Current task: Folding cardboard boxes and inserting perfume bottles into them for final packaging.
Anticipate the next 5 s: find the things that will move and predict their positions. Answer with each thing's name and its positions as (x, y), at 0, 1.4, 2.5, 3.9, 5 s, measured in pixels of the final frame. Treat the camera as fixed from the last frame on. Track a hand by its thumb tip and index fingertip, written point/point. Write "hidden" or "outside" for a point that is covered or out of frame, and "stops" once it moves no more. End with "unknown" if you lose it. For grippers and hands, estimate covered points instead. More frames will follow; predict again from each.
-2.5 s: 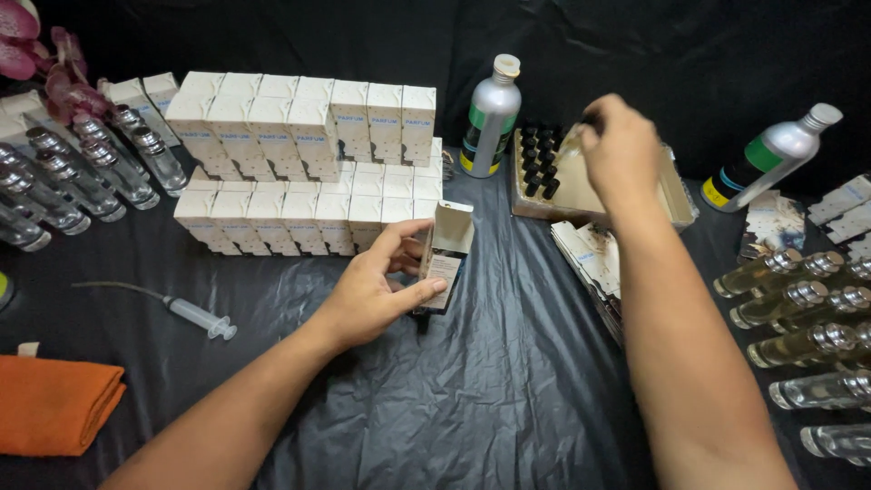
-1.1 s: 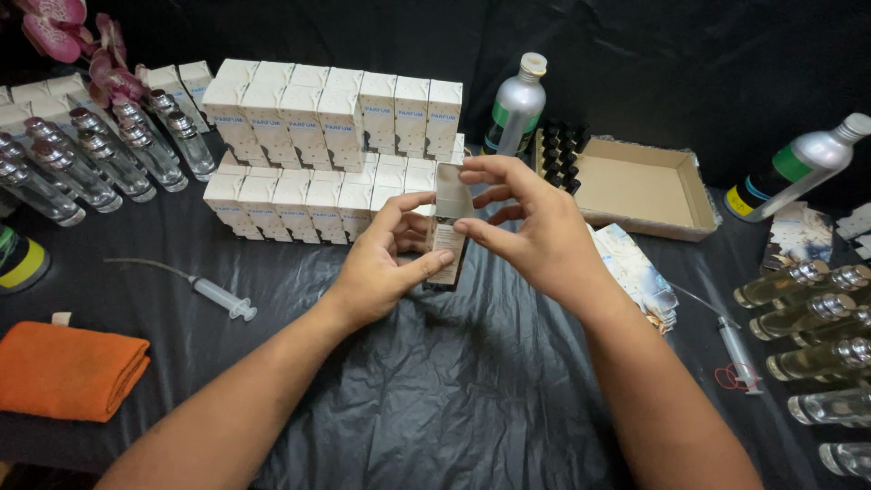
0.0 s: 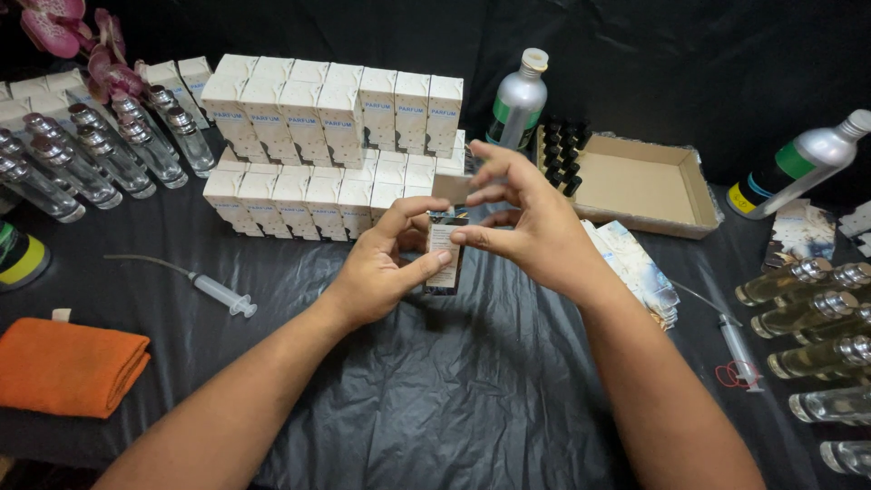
white patterned perfume box: (446, 245) (443, 249) (441, 220) (383, 123) (380, 131)
left hand: (448, 256)/(445, 202) (442, 253)/(419, 197) (420, 229)/(418, 189) (372, 135)/(370, 117) (390, 148)/(386, 122)
right hand: (453, 236)/(472, 188) (463, 212)/(451, 205) (467, 238)/(433, 204) (517, 264)/(518, 240) (517, 264)/(519, 238)

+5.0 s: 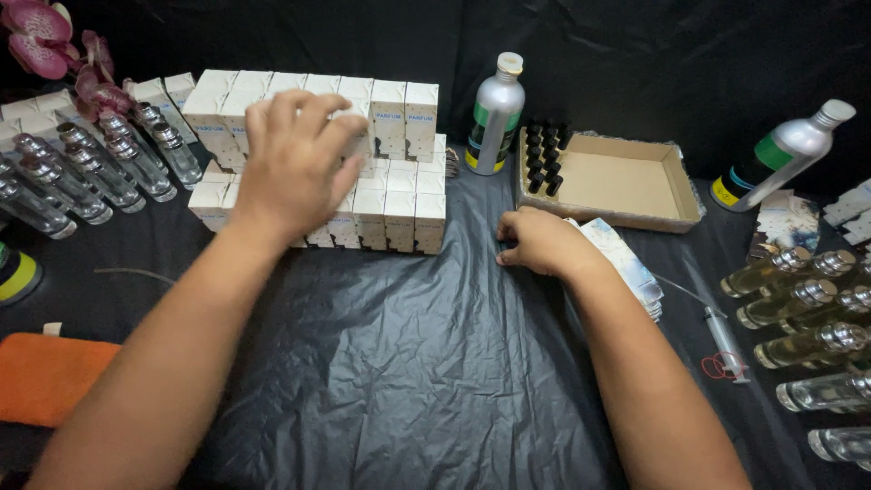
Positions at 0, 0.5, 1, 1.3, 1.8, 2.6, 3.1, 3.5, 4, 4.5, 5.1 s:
white patterned perfume box: (623, 263) (623, 263) (623, 263) (623, 263) (623, 263) (623, 263) (623, 263) (605, 257) (615, 240) (449, 201) (412, 231)
left hand: (365, 154)/(360, 129) (411, 235)/(407, 213) (408, 215)/(391, 177) (407, 213)/(392, 176) (418, 226)/(406, 190) (455, 326)/(455, 308) (452, 323)/(451, 308) (451, 321)/(451, 307) (453, 323)/(450, 312) (456, 288)/(459, 268) (413, 241)/(428, 209)
right hand: (501, 263)/(503, 238) (501, 260)/(503, 241) (501, 260)/(503, 241) (501, 260)/(503, 241) (531, 234)/(532, 217) (608, 256)/(607, 228) (601, 254)/(604, 226) (607, 253)/(609, 226) (613, 229)/(613, 215) (496, 206)/(492, 197) (443, 227)/(439, 216)

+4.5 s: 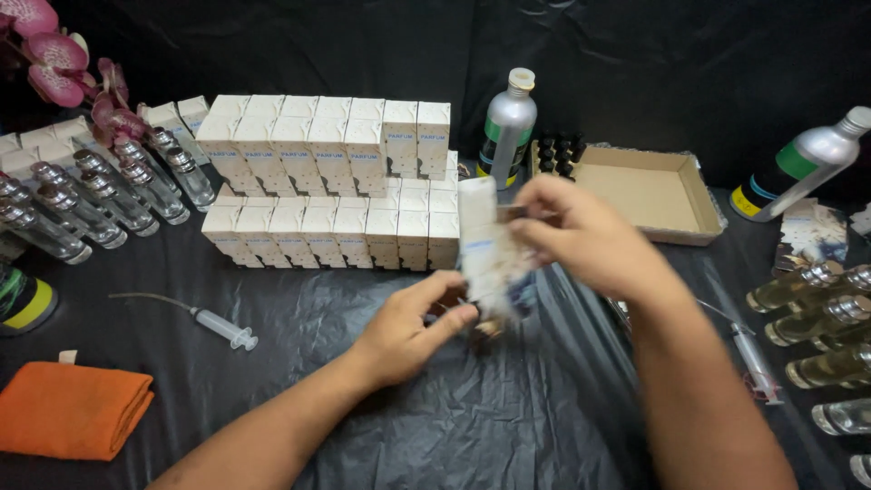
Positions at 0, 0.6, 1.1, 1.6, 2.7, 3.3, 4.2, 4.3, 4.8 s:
white patterned perfume box: (491, 255) (443, 277) (451, 242) (438, 237) (443, 238) (456, 252) (441, 245) (448, 261) (430, 287)
left hand: (475, 311)/(476, 289) (429, 265)/(443, 229) (460, 292)/(457, 283) (455, 280)/(449, 279) (456, 281)/(450, 279) (470, 300)/(464, 297) (394, 250)/(399, 228) (403, 253)/(414, 238) (408, 251)/(416, 243)
right hand: (515, 226)/(510, 216) (461, 249)/(456, 237) (463, 227)/(493, 168) (439, 268)/(438, 257) (443, 280)/(438, 267) (469, 232)/(459, 215) (542, 224)/(522, 158) (532, 221)/(502, 168) (453, 318)/(422, 249)

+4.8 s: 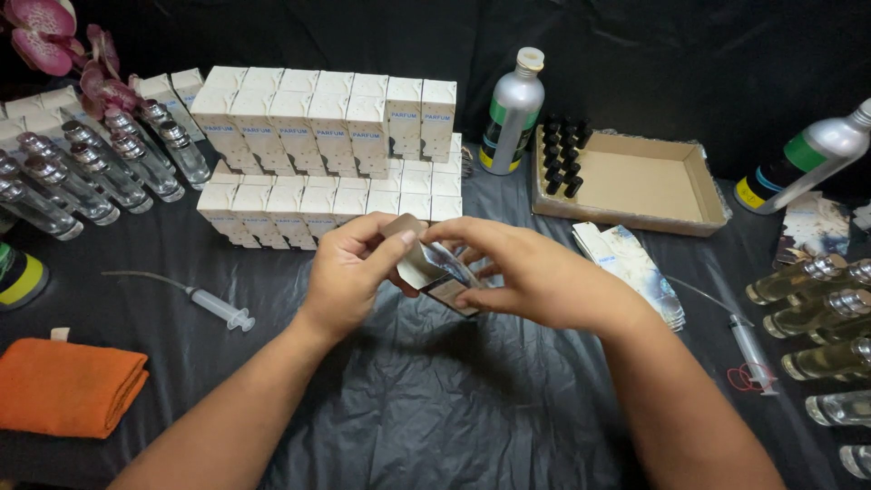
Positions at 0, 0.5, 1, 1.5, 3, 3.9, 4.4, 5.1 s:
white patterned perfume box: (438, 271) (454, 254) (453, 288) (464, 296) (459, 290) (445, 276) (446, 275) (436, 252)
left hand: (410, 235)/(419, 226) (446, 269)/(438, 206) (447, 277)/(448, 241) (457, 289)/(454, 250) (455, 282)/(450, 244) (437, 267)/(419, 221) (438, 265)/(428, 230) (420, 245)/(395, 198)
right hand: (456, 304)/(426, 232) (450, 271)/(456, 205) (463, 215)/(455, 199) (457, 218)/(456, 206) (469, 212)/(457, 199) (459, 220)/(442, 212) (461, 219)/(443, 214) (439, 286)/(440, 191)

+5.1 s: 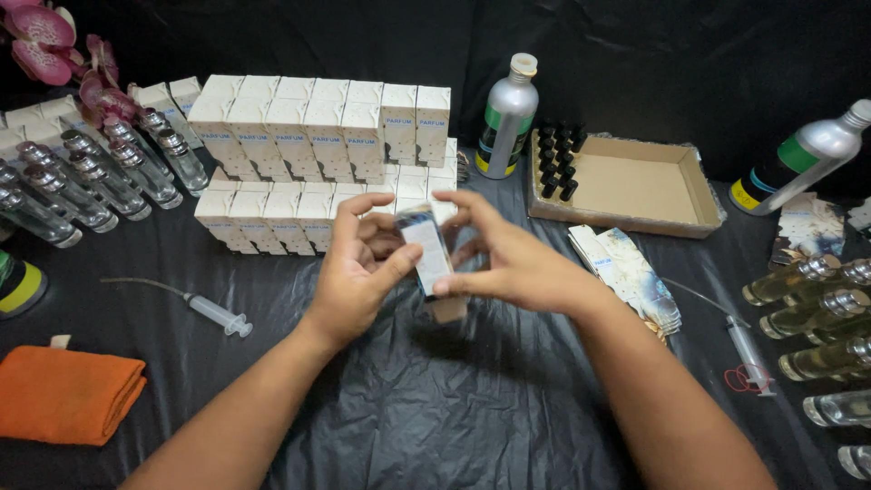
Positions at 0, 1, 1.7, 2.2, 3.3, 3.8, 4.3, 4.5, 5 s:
white patterned perfume box: (430, 256) (440, 266) (440, 278) (442, 279) (453, 294) (453, 294) (449, 293) (447, 291) (437, 285)
left hand: (414, 249)/(390, 203) (436, 276)/(422, 213) (438, 280)/(426, 213) (442, 289)/(439, 245) (452, 302)/(453, 255) (452, 301)/(453, 254) (448, 298)/(449, 252) (447, 296)/(447, 250) (439, 290)/(454, 240)
right hand: (433, 290)/(434, 195) (448, 245)/(467, 203) (438, 258)/(435, 224) (457, 216)/(448, 178) (439, 225)/(440, 212) (440, 224)/(439, 214) (445, 220)/(437, 208) (458, 220)/(444, 208) (441, 262)/(440, 185)

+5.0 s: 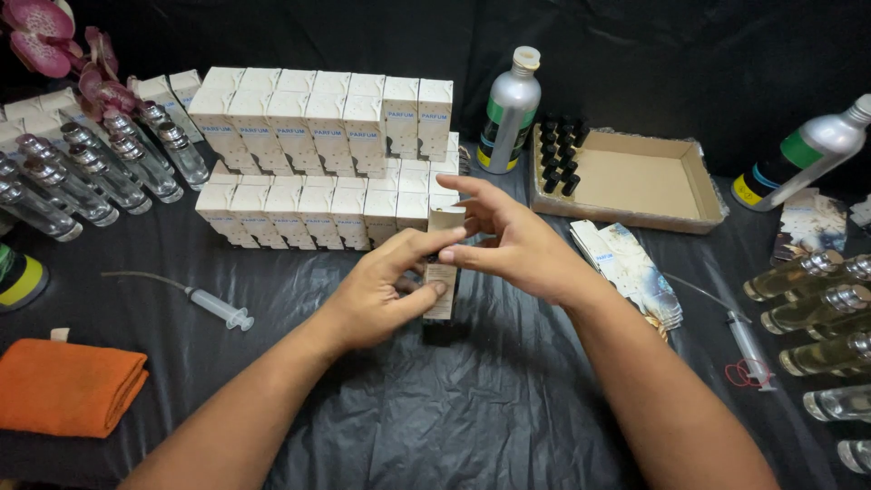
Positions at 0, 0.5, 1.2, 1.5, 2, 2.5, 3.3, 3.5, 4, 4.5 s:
white patterned perfume box: (441, 279) (436, 263) (450, 260) (455, 260) (457, 261) (451, 251) (433, 255) (430, 249) (427, 251) (426, 258)
small black-capped perfume bottle: (580, 133) (580, 133) (580, 133) (580, 133) (596, 129) (587, 99) (401, 232) hidden hidden hidden
left hand: (442, 284)/(457, 234) (435, 278)/(420, 207) (444, 276)/(433, 215) (451, 290)/(445, 218) (451, 291)/(446, 221) (448, 281)/(439, 225) (437, 273)/(431, 225) (434, 264)/(424, 218) (430, 261)/(408, 187) (430, 266)/(426, 218)
right hand: (445, 256)/(444, 179) (460, 228)/(458, 152) (542, 153)/(541, 115) (595, 133)/(600, 110) (580, 143)/(586, 128) (610, 91)/(614, 76) (437, 229)/(429, 201) (432, 219)/(424, 181) (436, 233)/(429, 206) (432, 242)/(455, 150)

